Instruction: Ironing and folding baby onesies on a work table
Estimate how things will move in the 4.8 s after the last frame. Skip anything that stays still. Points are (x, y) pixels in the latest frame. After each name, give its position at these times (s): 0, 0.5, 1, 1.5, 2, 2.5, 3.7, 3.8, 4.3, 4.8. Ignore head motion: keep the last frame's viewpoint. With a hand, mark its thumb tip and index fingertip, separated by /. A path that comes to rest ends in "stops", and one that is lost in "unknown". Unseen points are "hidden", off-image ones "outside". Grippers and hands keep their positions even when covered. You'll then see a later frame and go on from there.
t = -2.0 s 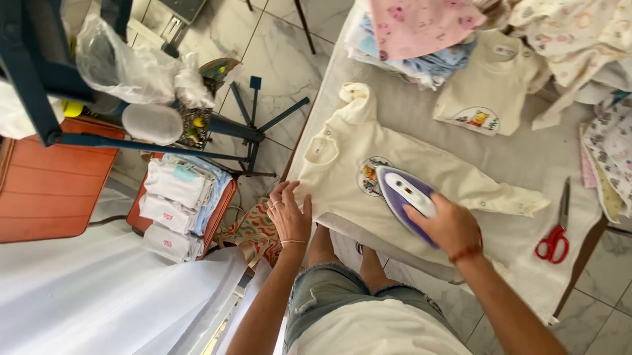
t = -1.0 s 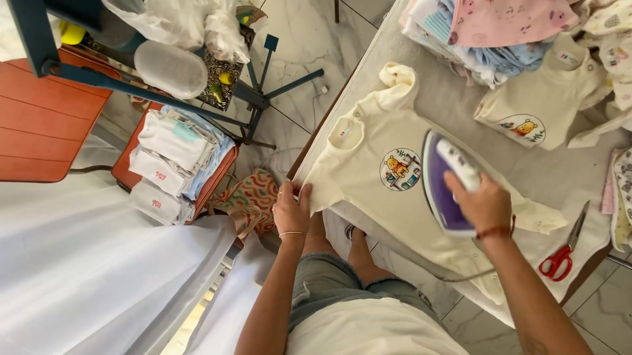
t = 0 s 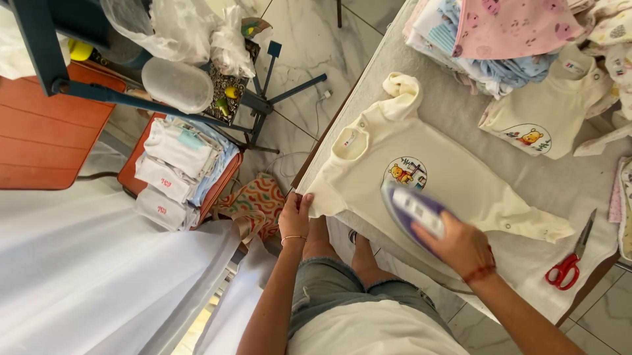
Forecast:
purple and white iron: (415, 214) (420, 227) (405, 189) (415, 207) (400, 187) (401, 198) (400, 201) (427, 189) (438, 155) (462, 240)
left hand: (311, 194)/(305, 205) (312, 195)/(307, 205) (312, 196)/(306, 206) (312, 195)/(306, 204) (313, 196)/(308, 205) (313, 197)/(306, 207) (315, 202)/(311, 212) (315, 202)/(312, 212) (315, 204)/(310, 217) (327, 206)/(320, 215)
right hand: (414, 232)/(441, 233) (411, 231)/(436, 241) (394, 189)/(419, 197) (411, 211)/(436, 218) (383, 187)/(405, 197) (390, 200)/(413, 207) (388, 220)/(409, 209) (422, 205)/(447, 204) (432, 157)/(448, 161) (465, 240)/(460, 241)

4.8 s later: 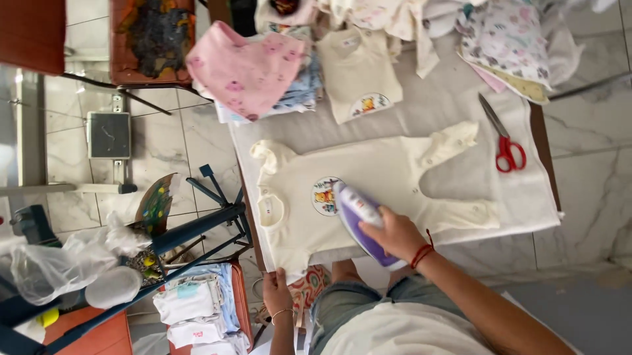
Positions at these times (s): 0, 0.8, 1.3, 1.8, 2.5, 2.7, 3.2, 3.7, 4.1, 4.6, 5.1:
purple and white iron: (365, 223) (478, 210) outside outside (521, 183) (525, 174) (513, 169) (519, 169) outside outside (581, 57)
cream onesie with Pooh print: (365, 185) (365, 185) (379, 213) (364, 195) (389, 196) (388, 201) (385, 200) (389, 199) (386, 194) stops
left hand: (280, 270)/(283, 279) (482, 224)/(485, 200) (547, 222)/(550, 215) (490, 137)/(493, 141) (503, 160)/(494, 153) (496, 146)/(493, 153) (508, 152)/(495, 144) (512, 131)/(506, 143) (542, 109)/(579, 113) (337, 230)/(321, 204) unknown
right hand: (361, 225)/(371, 221) (384, 242)/(379, 243) (508, 231)/(487, 234) (499, 231)/(483, 229) (418, 177)/(407, 190) (423, 168)/(411, 178) (421, 167)/(409, 176) (427, 165)/(415, 176) (498, 126)/(478, 133) (468, 126)/(449, 129) (416, 135)/(399, 145)

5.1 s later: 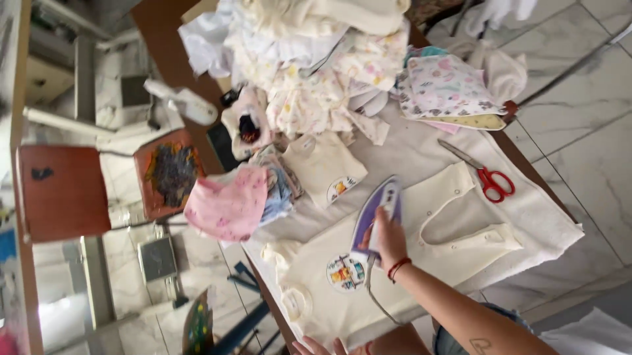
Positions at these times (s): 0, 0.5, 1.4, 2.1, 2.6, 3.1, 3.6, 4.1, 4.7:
purple and white iron: (377, 217) (371, 269) (577, 196) (548, 219) stops
cream onesie with Pooh print: (395, 247) (395, 247) (387, 264) (393, 267) (391, 283) (366, 226) (377, 267) (383, 261) (379, 258)
right hand: (380, 209)/(371, 220) (358, 276)/(366, 288) (559, 243)/(582, 228) (443, 237)/(444, 229) (427, 222)/(439, 216) (529, 220)/(512, 214) (467, 267)/(457, 263) (464, 258)/(461, 249) (439, 256)/(446, 245)

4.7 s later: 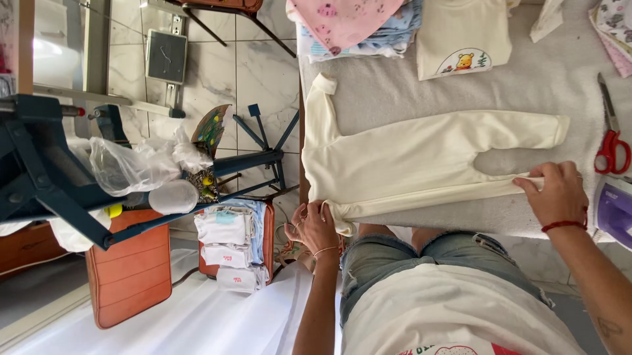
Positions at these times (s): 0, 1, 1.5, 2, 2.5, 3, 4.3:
left hand: (326, 206)/(323, 209) (333, 198)/(325, 198) (371, 197)/(357, 191) (347, 196)/(340, 202) (337, 211)/(320, 201) (328, 209)/(319, 208) (329, 220)/(334, 209)
right hand: (515, 184)/(532, 178) (365, 181)/(366, 180) (371, 179)/(358, 187) (359, 190)/(366, 185) (376, 176)/(372, 176) (379, 161)/(378, 158) (407, 202)/(394, 193)

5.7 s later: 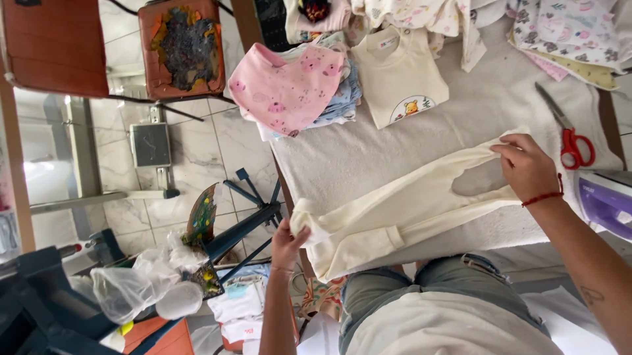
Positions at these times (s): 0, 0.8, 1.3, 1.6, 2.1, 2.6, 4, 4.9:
cream onesie with Pooh print: (410, 205) (413, 204) (412, 207) (411, 206) (415, 204) (416, 199) (478, 190) (414, 206)
left hand: (309, 228)/(298, 228) (333, 237)/(322, 236) (325, 227)/(316, 223) (323, 228)/(323, 228) (325, 230)/(327, 231) (322, 227)/(316, 225) (555, 132)/(549, 116) (361, 213)/(354, 200)
right hand: (508, 152)/(493, 147) (330, 225)/(332, 211) (329, 224)/(328, 225) (332, 220)/(331, 221) (335, 239)/(335, 239) (390, 211)/(389, 211) (582, 171)/(593, 172) (424, 214)/(412, 193)

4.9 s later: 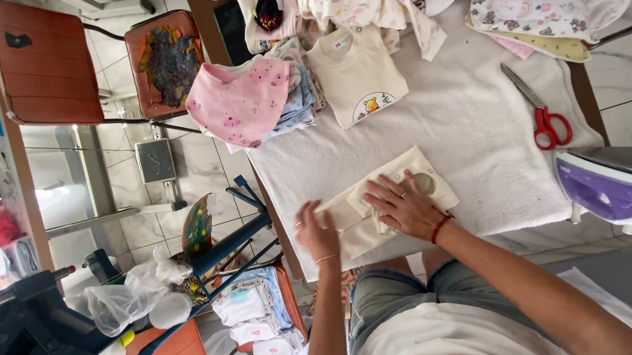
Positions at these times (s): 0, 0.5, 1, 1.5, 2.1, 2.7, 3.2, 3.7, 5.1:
cream onesie with Pooh print: (373, 205) (372, 207) (408, 189) (415, 187) (419, 204) (359, 68) (356, 68) (361, 70) (361, 70)
left hand: (329, 214)/(319, 203) (330, 250)/(309, 254) (437, 211)/(420, 209) (394, 169)/(383, 164) (403, 182)/(391, 192) (331, 71)/(296, 53) (348, 55)/(328, 29) (354, 56)/(332, 24) (432, 311)/(409, 254)
right hand: (377, 213)/(362, 193) (376, 221)/(360, 204) (437, 196)/(430, 191) (440, 199)/(439, 212) (432, 194)/(447, 195) (362, 29)/(374, 36) (344, 34)/(328, 17) (351, 42)/(332, 22) outside

